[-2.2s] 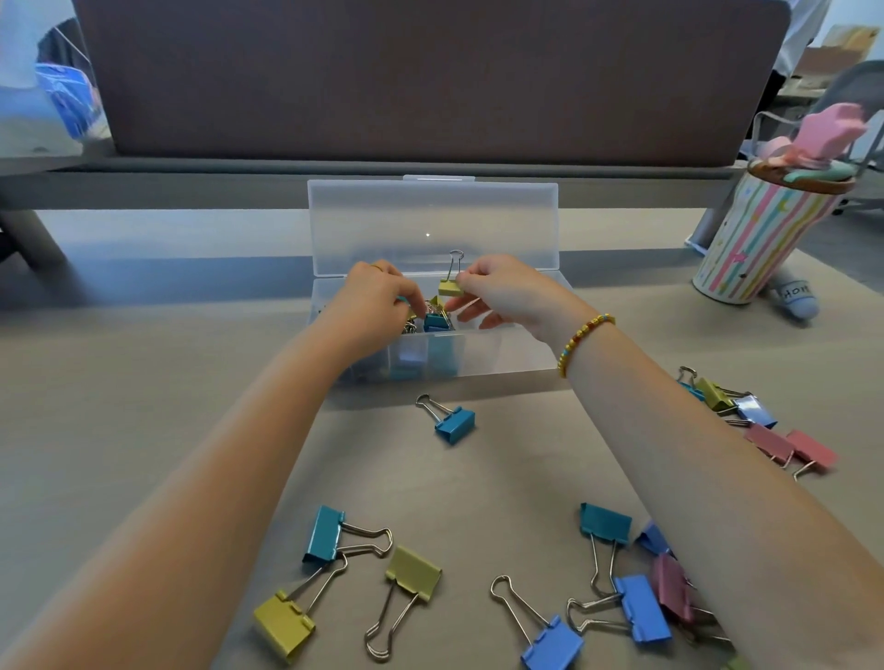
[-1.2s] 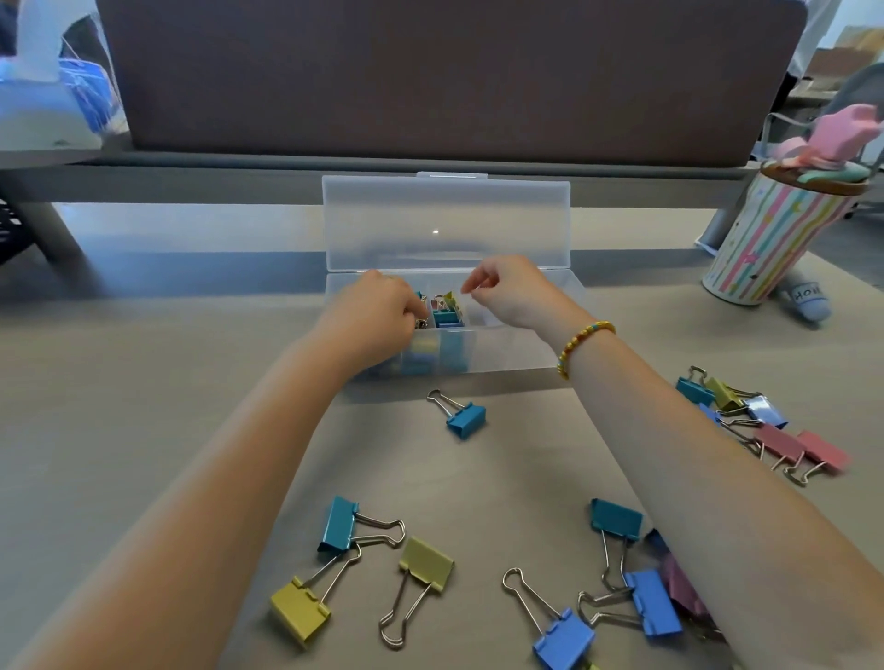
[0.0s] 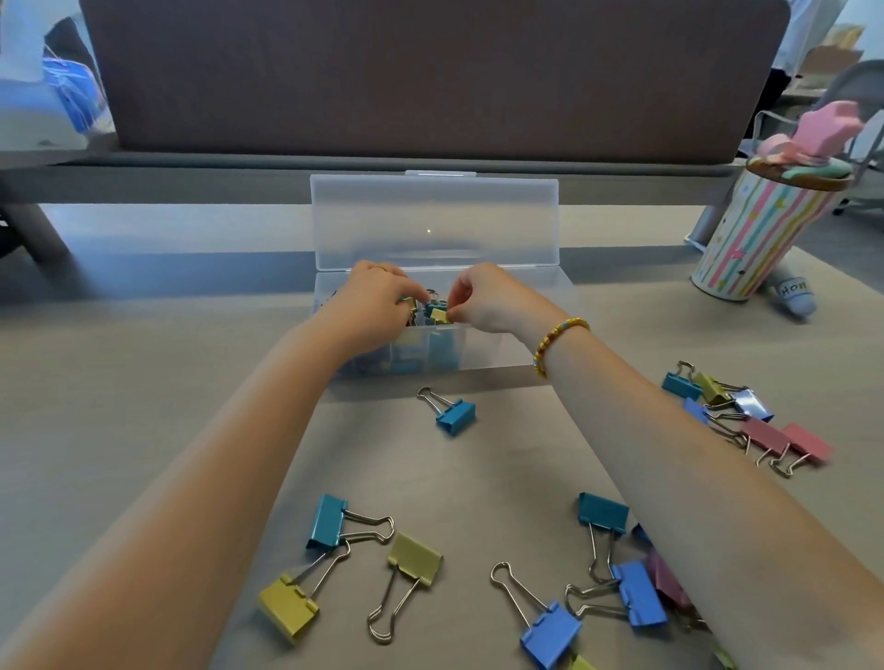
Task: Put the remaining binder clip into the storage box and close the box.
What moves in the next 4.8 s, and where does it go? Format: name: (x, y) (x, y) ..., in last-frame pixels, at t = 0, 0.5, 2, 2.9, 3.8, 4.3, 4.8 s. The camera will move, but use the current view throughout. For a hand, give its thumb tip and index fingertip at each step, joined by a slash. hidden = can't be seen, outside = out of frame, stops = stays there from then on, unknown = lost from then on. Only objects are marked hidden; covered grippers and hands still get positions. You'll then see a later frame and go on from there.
yellow binder clip: (289, 606) (289, 606) hidden hidden (352, 455) (358, 445) (435, 359)
yellow binder clip: (414, 560) (414, 560) (436, 476) (452, 430) (464, 424) (463, 424) (485, 346)
teal binder clip: (327, 522) (327, 522) (365, 420) (418, 458) stops
left hand: (402, 293)/(429, 293) (393, 293)/(423, 294) (393, 423)/(356, 403) (378, 445)/(354, 456) (346, 393)/(335, 408) (370, 470)/(365, 410) (430, 322)/(430, 319)
right hand: (443, 311)/(442, 308) (451, 281)/(445, 278) (401, 496)/(443, 444) (438, 464)/(459, 414) (454, 437)/(453, 412) (454, 435)/(453, 416) (490, 334)/(495, 341)

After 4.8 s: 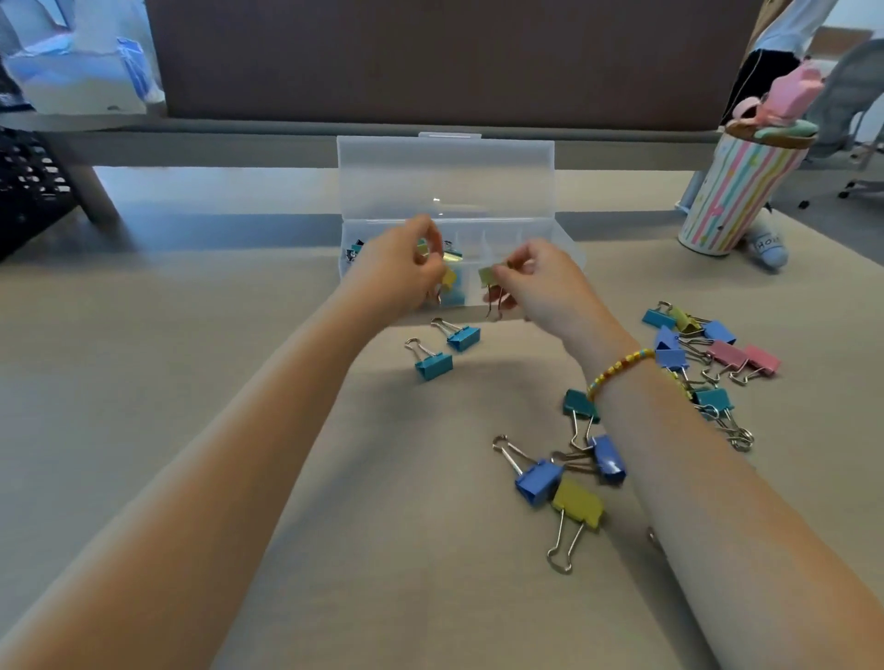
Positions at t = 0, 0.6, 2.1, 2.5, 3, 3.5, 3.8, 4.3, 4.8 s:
yellow binder clip: (447, 278) hidden (474, 263) (472, 263) (472, 262) (470, 257) (469, 254) stops
yellow binder clip: (489, 276) (508, 209) (499, 222) (503, 224) (511, 228) (478, 245) stops
teal binder clip: (434, 366) (434, 366) (434, 366) (434, 366) (434, 366) (434, 366) (434, 366) (434, 366) (436, 346)
left hand: (443, 249)/(443, 248) (472, 226)/(466, 221) (468, 228)/(462, 235) (450, 243)/(458, 244) (460, 241)/(474, 248) (445, 247)/(464, 243) (446, 239)/(464, 242) (446, 229)/(460, 236) (438, 357)/(438, 335)
right hand: (492, 261)/(497, 266) (520, 203)/(514, 210) (497, 217)/(500, 211) (505, 216)/(507, 213) (513, 218)/(511, 220) (476, 233)/(478, 229) (471, 238)/(473, 234) (478, 221)/(484, 223) (453, 342)/(464, 323)

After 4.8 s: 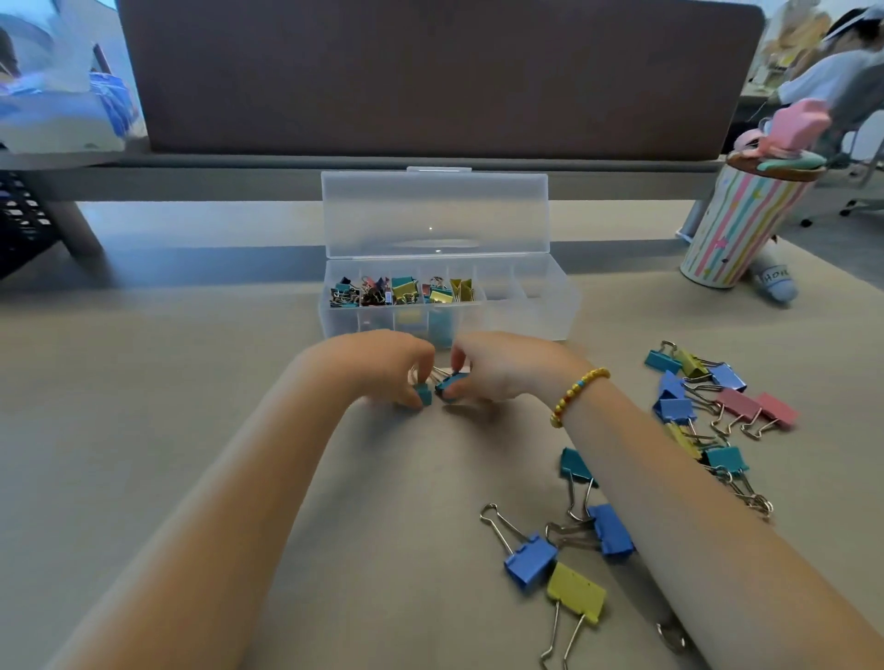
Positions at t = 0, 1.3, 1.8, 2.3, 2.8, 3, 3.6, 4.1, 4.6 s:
teal binder clip: (423, 394) (429, 354) (437, 364) (420, 364) (404, 364) (401, 373) (412, 378) (429, 259) (465, 293)
teal binder clip: (450, 385) (490, 365) (480, 354) (455, 352) (444, 349) (429, 351) (446, 350) (496, 289) (528, 272)
left hand: (424, 406)/(426, 381) (447, 323)/(448, 313) (437, 350)/(433, 344) (446, 337)/(440, 339) (406, 341)/(403, 343) (407, 343)/(405, 346) (424, 351)/(437, 342) (449, 264)/(450, 249) (481, 275)/(470, 276)
right hand: (440, 391)/(453, 368) (475, 338)/(488, 339) (487, 336)/(490, 330) (466, 342)/(461, 333) (447, 342)/(458, 324) (445, 350)/(447, 334) (452, 350)/(454, 339) (500, 271)/(497, 276) (521, 244)/(530, 264)

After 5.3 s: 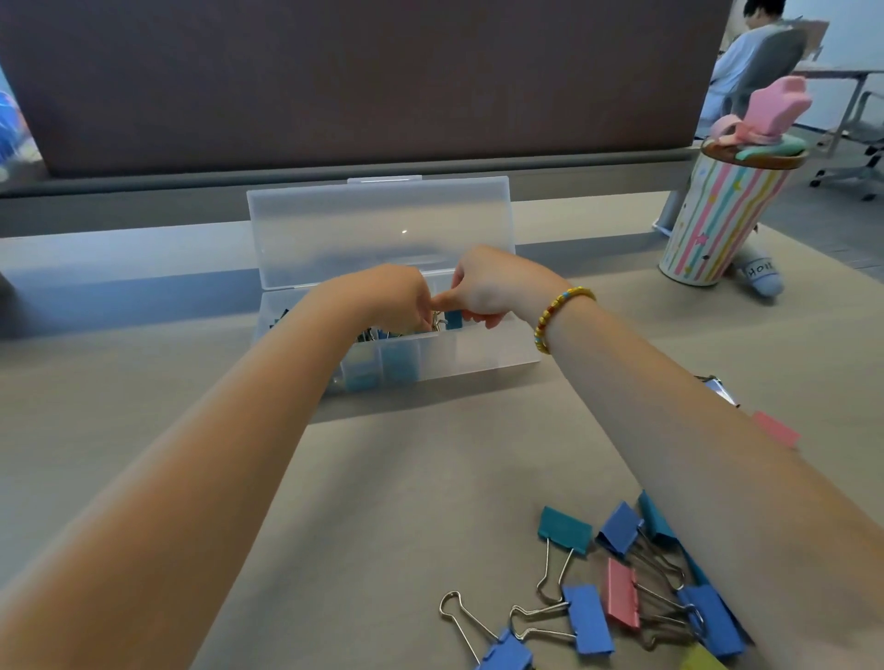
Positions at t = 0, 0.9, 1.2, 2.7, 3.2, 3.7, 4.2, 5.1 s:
teal binder clip: (453, 318) (427, 315) hidden hidden hidden hidden hidden hidden
blue binder clip: (506, 655) (506, 655) (506, 655) (415, 517) (418, 517) (364, 392) hidden hidden
yellow binder clip: outside outside outside (543, 576) (522, 532) (487, 358) (476, 281) (441, 295)
left hand: (431, 321)/(428, 323) (399, 311)/(427, 332) (429, 325)/(445, 328) (444, 503)/(438, 467) (436, 510)/(416, 490) (403, 377)/(403, 368) (413, 286)/(443, 291) (412, 314)/(436, 311)
right hand: (422, 294)/(454, 306) (422, 323)/(436, 316) (461, 292)/(456, 293) (507, 535)/(498, 473) (494, 545)/(498, 488) (463, 350)/(475, 334) (466, 284)/(472, 265) (436, 307)/(437, 290)

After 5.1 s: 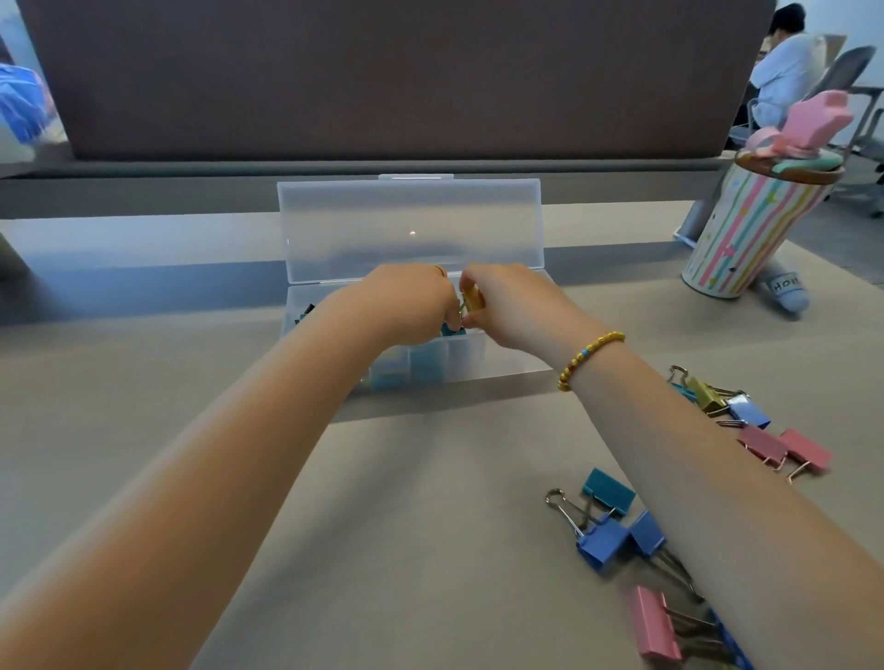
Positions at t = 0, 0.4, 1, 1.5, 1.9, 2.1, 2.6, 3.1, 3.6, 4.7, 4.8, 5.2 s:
blue binder clip: hidden hidden hidden hidden (440, 275) (451, 276) (442, 294) stops
yellow binder clip: (472, 297) (462, 304) (461, 312) (448, 312) (448, 312) (448, 312) hidden hidden hidden hidden hidden hidden
blue binder clip: (602, 541) (602, 541) (602, 541) (602, 541) (602, 541) (602, 541) (602, 541) (602, 541) (602, 541) (532, 434) (528, 425) (493, 325)
teal binder clip: (608, 490) (608, 490) (608, 490) (608, 490) (608, 490) (608, 490) (608, 490) (608, 490) (608, 490) (587, 453) (578, 450) (540, 379)
left hand: (440, 315)/(463, 313) (436, 311)/(448, 305) (425, 308)/(455, 313) (431, 269)/(452, 268) (427, 250)/(442, 232) (428, 277)/(439, 246) (418, 300)/(430, 299) (426, 295)/(440, 292) (509, 343)/(516, 336) (515, 432)/(501, 437) (513, 425)/(501, 437) (461, 325)/(468, 337)
right hand: (465, 308)/(466, 292) (468, 305)/(466, 296) (469, 311)/(470, 314) (467, 318)/(462, 300) (454, 263)/(443, 289) (478, 259)/(472, 270) (469, 292)/(458, 289) (462, 306)/(467, 309) (550, 320)/(534, 330) (586, 473)/(548, 419) (573, 460)/(543, 417) (526, 370)/(517, 364)

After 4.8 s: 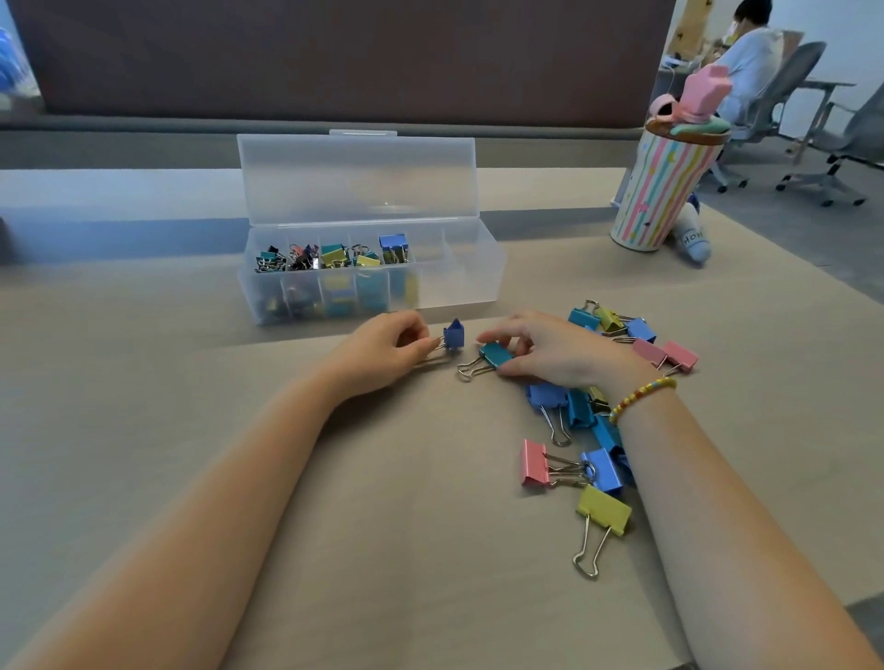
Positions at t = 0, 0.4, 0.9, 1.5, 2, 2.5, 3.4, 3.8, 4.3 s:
blue binder clip: (453, 334) (416, 243) (362, 191) (374, 211) (429, 186) (421, 242) (428, 258) stops
teal binder clip: (495, 355) (455, 286) (414, 248) hidden hidden hidden hidden hidden hidden
blue binder clip: hidden hidden hidden hidden hidden hidden (591, 342) (591, 342) (539, 321)
left hand: (442, 336)/(432, 346) (393, 246)/(397, 254) (340, 199)/(347, 187) (351, 209)/(363, 202) (384, 214)/(385, 218) (404, 245)/(402, 260) (520, 321)/(529, 307) (593, 341)/(608, 321) (545, 327)/(561, 297)
right hand: (491, 364)/(470, 334) (445, 281)/(439, 278) (382, 243)/(410, 258) (397, 238)/(412, 262) (431, 181)/(428, 184) (422, 234)/(422, 239) (573, 271)/(548, 277) (628, 315)/(607, 293) (639, 305)/(616, 280)

